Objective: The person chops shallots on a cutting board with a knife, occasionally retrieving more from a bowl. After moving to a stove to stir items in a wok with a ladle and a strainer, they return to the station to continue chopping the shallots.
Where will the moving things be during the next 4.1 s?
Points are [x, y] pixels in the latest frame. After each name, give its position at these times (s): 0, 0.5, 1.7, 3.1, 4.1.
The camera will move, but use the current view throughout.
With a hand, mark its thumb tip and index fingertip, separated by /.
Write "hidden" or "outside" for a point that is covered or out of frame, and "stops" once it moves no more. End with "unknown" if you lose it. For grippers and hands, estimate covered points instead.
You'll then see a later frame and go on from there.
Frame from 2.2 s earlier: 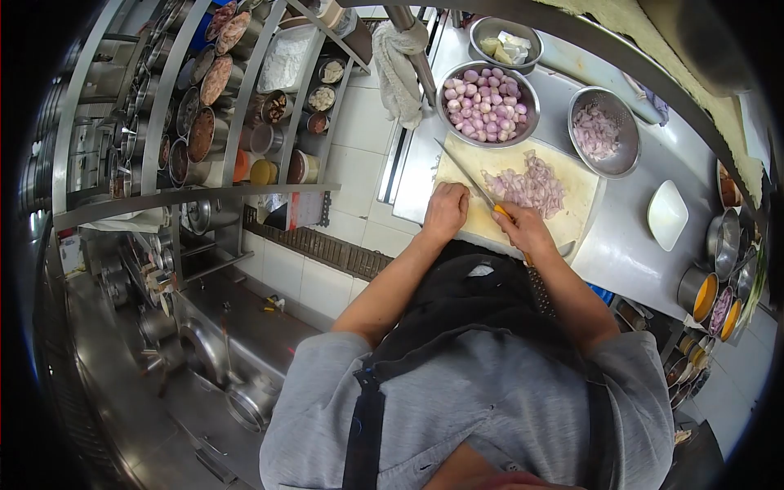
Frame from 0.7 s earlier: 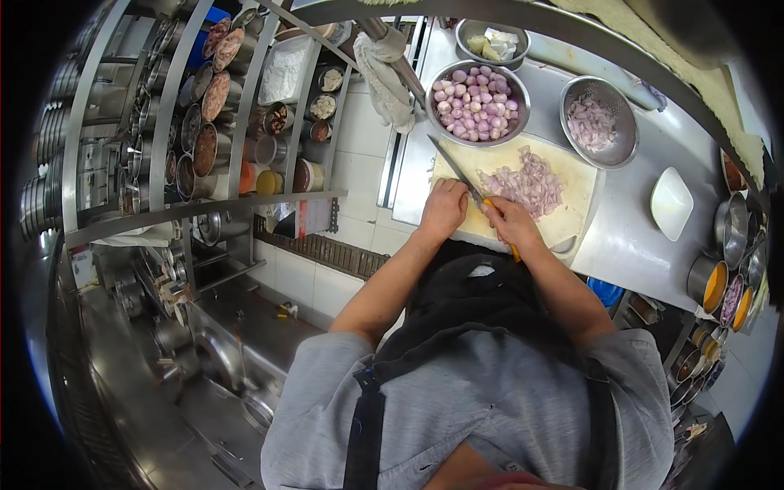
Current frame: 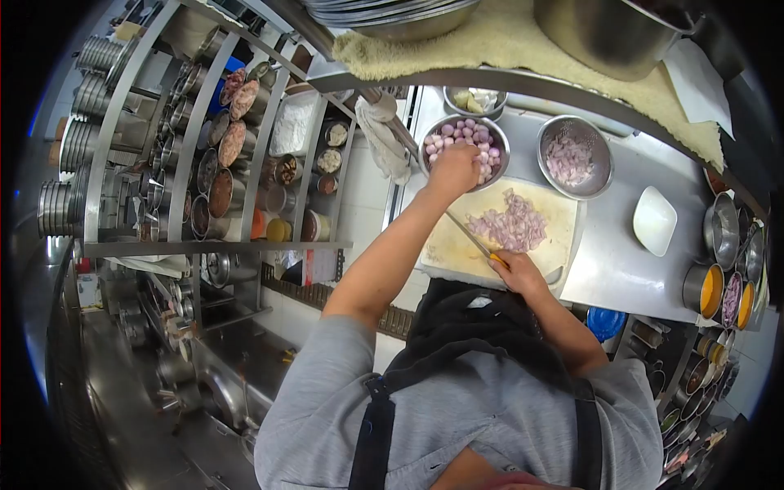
knife with orange handle: [478, 243] [482, 244] [472, 253] [458, 234] [450, 229]
left hand: [475, 159]/[477, 151] [495, 157]/[489, 147] [446, 244]/[444, 233] [447, 237]/[450, 233] [446, 237]/[448, 233]
right hand: [491, 260]/[492, 254] [498, 265]/[499, 254] [492, 273]/[494, 266] [476, 253]/[478, 245] [468, 247]/[469, 240]

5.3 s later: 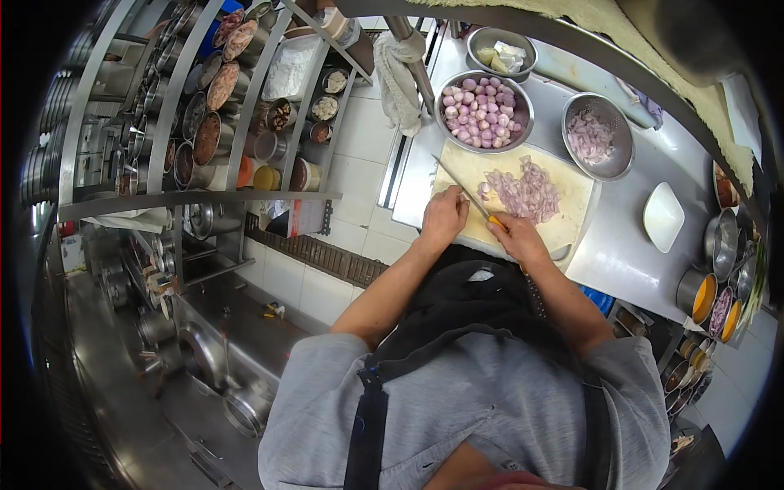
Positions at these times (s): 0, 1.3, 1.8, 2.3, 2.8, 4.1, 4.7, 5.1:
knife with orange handle: [473, 198] [470, 197] [467, 197] [467, 197] [465, 194] [491, 198] stops
right hand: [490, 222]/[492, 215] [486, 219]/[487, 210] [487, 222]/[488, 213] [484, 219]/[486, 212] [480, 216]/[481, 210] [508, 224]/[511, 215] [505, 226]/[509, 216] [503, 228]/[507, 217]

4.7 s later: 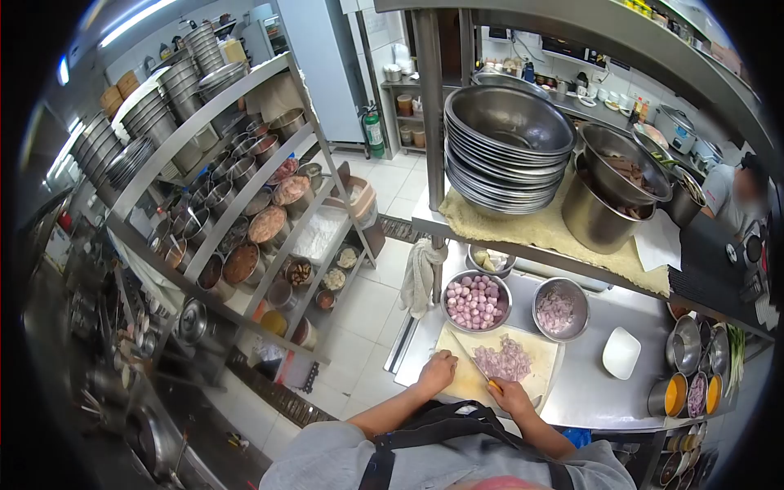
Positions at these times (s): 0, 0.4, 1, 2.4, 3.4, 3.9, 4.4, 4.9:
knife with orange handle: [477, 365] [473, 365] [460, 364] [448, 360] [457, 360] [458, 365] [454, 359] [455, 359]
right hand: [488, 384]/[490, 378] [486, 386]/[489, 379] [468, 382]/[472, 379] [461, 377]/[463, 376] [466, 379]/[467, 378] [468, 383]/[469, 380] [463, 374]/[465, 369] [464, 375]/[466, 371]

